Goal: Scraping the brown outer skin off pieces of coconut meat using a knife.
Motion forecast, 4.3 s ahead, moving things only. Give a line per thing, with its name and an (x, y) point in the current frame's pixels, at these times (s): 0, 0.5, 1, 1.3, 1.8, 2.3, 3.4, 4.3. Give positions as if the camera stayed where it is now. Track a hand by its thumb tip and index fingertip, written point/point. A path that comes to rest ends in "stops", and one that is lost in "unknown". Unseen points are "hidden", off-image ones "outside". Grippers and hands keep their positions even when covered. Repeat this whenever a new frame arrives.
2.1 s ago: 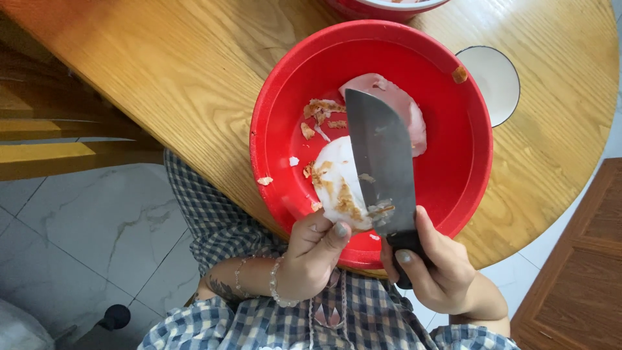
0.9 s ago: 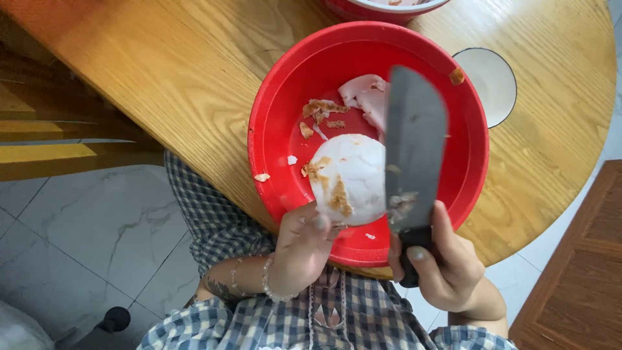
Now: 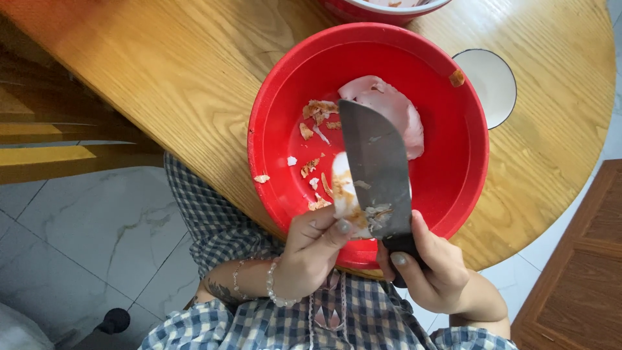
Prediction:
kitchen knife with black handle: (380, 187) (370, 192) (368, 194) (382, 183) (371, 192) (384, 184) (397, 179) (408, 171)
left hand: (349, 224)/(373, 225) (349, 223)/(360, 242) (349, 225)/(366, 238) (341, 220)/(361, 223) (353, 227)/(352, 241) (345, 216)/(365, 201) (352, 218)/(375, 205) (352, 221)/(377, 200)
right hand: (402, 255)/(414, 216) (398, 258)/(405, 219) (397, 261)/(405, 218) (404, 254)/(415, 215) (400, 258)/(407, 217) (405, 254)/(417, 213) (410, 253)/(424, 213) (416, 248)/(435, 207)

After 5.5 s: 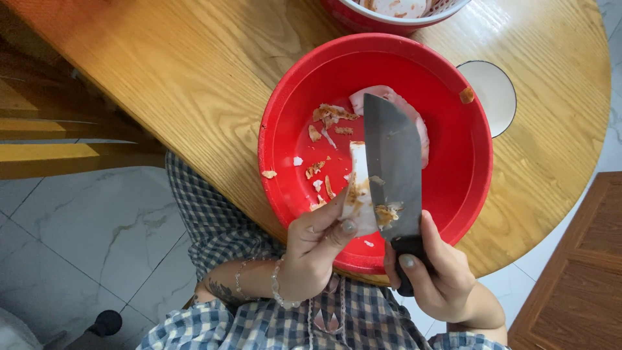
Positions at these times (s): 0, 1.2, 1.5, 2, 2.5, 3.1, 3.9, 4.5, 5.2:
kitchen knife with black handle: (396, 185) (368, 200) (431, 175) (389, 193) (392, 190) (362, 210) (429, 173) (427, 179) (354, 233)
white coconut piece with brown skin patches: (363, 191) (384, 190) (383, 199) (371, 210) (369, 214) (392, 195) (358, 184) (362, 186) (345, 178)
left hand: (354, 224)/(368, 185) (357, 223)/(373, 217) (357, 229)/(367, 192) (358, 227)/(369, 190) (358, 228)/(369, 188) (360, 229)/(377, 227) (320, 173)/(337, 148) (366, 236)/(360, 186) (338, 225)/(338, 194)
right hand: (411, 260)/(424, 217) (401, 265)/(406, 224) (430, 256)/(452, 212) (411, 263)/(423, 220) (415, 265)/(426, 221) (399, 277)/(399, 231) (427, 249)/(432, 198) (424, 259)/(416, 224) (400, 247)/(383, 249)

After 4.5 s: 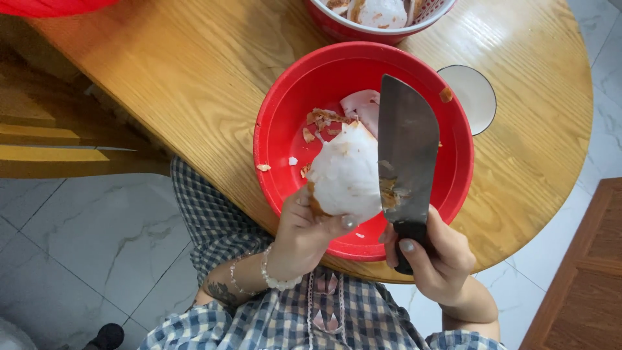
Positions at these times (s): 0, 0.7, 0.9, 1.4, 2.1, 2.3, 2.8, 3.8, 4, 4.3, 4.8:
kitchen knife with black handle: (407, 167) (342, 219) (343, 214) (477, 144) (394, 171) (389, 167) (382, 177) (353, 197) (388, 176) (377, 180) (376, 180)
white coconut piece with brown skin patches: (348, 175) (332, 167) (330, 166) (330, 162) (364, 192) (364, 197) (358, 199) (371, 195) (360, 201) (355, 205) (356, 210)
left hand: (353, 221)/(346, 176) (327, 211)/(326, 183) (326, 216)/(327, 191) (329, 216)/(323, 159) (353, 224)/(361, 195) (355, 231)/(366, 202) (347, 231)/(360, 200) (348, 229)/(353, 229) (346, 231)/(358, 201) (345, 231)/(360, 204) (347, 235)/(363, 211)
right hand: (407, 241)/(399, 210) (384, 230)/(368, 232) (382, 224)/(370, 224) (439, 211)/(435, 194) (423, 234)/(425, 181) (423, 228)/(429, 178) (416, 232)/(415, 188) (401, 243)/(398, 206) (418, 235)/(427, 194) (411, 236)/(417, 198) (410, 236)/(415, 197)

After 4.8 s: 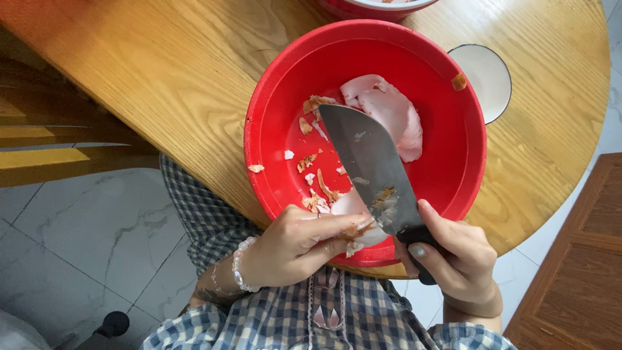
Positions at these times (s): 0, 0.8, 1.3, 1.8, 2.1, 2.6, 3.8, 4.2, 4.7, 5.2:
kitchen knife with black handle: (379, 183) (365, 191) (351, 198) (366, 183) (356, 192) (346, 201) (403, 167) (411, 155) (429, 145) (376, 186)
white coconut piece with brown skin patches: (358, 216) (352, 219) (371, 201) (354, 216) (358, 213) (370, 196) (349, 210) (359, 220) (364, 205) (348, 209)
left hand: (348, 243)/(365, 217) (353, 242)/(368, 232) (354, 238)/(352, 241) (345, 235)/(360, 217) (340, 232)/(348, 232) (339, 235)/(326, 242) (330, 206)/(337, 190) (341, 242)/(358, 203) (348, 237)/(350, 217) (340, 227)/(352, 202)
right hand: (416, 243)/(422, 203) (411, 246)/(411, 204) (400, 251)/(396, 209) (408, 240)/(410, 202) (402, 245)/(400, 208) (398, 251)/(392, 217) (409, 251)/(438, 186) (388, 247)/(438, 182) (421, 234)/(457, 174) (406, 248)/(416, 199)

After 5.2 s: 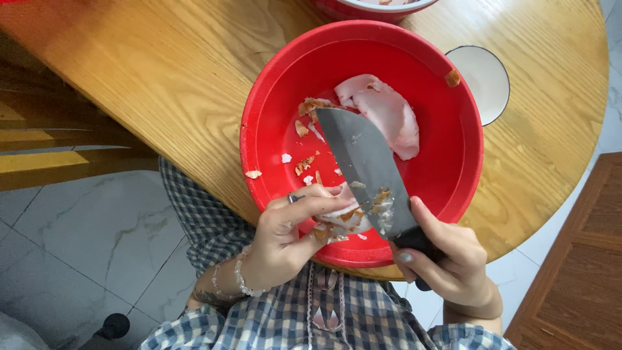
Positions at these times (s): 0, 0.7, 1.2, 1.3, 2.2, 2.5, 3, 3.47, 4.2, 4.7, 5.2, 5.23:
white coconut piece with brown skin patches: (346, 211) (346, 212) (349, 219) (356, 224) (349, 222) (352, 223) (351, 221) (350, 221) (349, 222) (352, 219) (356, 213) (353, 218)
left hand: (338, 229)/(349, 204) (336, 227)/(349, 206) (338, 231)/(357, 211) (344, 235)/(362, 214) (348, 237)/(352, 217) (349, 235)/(359, 215) (347, 230)/(355, 211) (345, 233)/(355, 212) (348, 232)/(357, 220) (350, 234)/(360, 215) (344, 235)/(361, 211) (345, 233)/(359, 215)
right hand: (404, 250)/(414, 201) (396, 249)/(413, 208) (397, 252)/(413, 208) (400, 249)/(415, 204) (391, 253)/(403, 206) (395, 251)/(408, 203) (393, 252)/(407, 204) (397, 252)/(412, 205) (394, 255)/(404, 210) (396, 251)/(410, 205) (399, 249)/(419, 203) (397, 251)/(415, 206)

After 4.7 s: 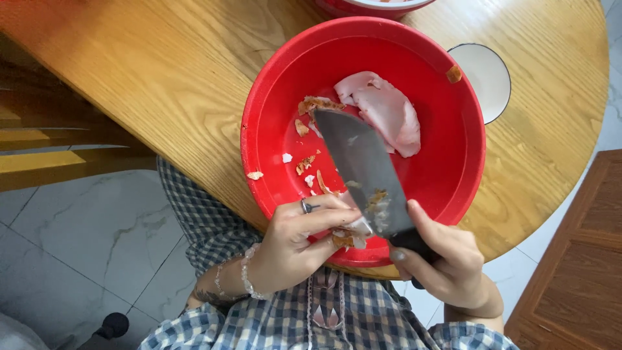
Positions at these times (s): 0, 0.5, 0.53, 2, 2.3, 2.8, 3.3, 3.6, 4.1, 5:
kitchen knife with black handle: (370, 187) (383, 182) (372, 188) (368, 191) (366, 192) (391, 176) (437, 169) (369, 210) (376, 200) (393, 178)
white coconut piece with brown skin patches: (353, 218) (357, 212) (354, 217) (342, 216) (346, 225) (356, 220) (369, 209) (357, 195) (355, 194) (354, 200)
left hand: (350, 233)/(361, 214) (345, 233)/(362, 210) (345, 232)/(360, 214) (339, 228)/(341, 197) (349, 240)/(349, 213) (352, 239)/(355, 192) (356, 253)/(370, 243) (341, 229)/(350, 197) (348, 225)/(344, 184) (346, 233)/(344, 190)
right hand: (397, 250)/(411, 204) (399, 248)/(420, 202) (397, 250)/(415, 205) (392, 251)/(409, 211) (388, 254)/(405, 212) (398, 247)/(428, 200) (393, 244)/(455, 196) (394, 252)/(411, 235) (402, 241)/(411, 230) (403, 238)/(429, 203)

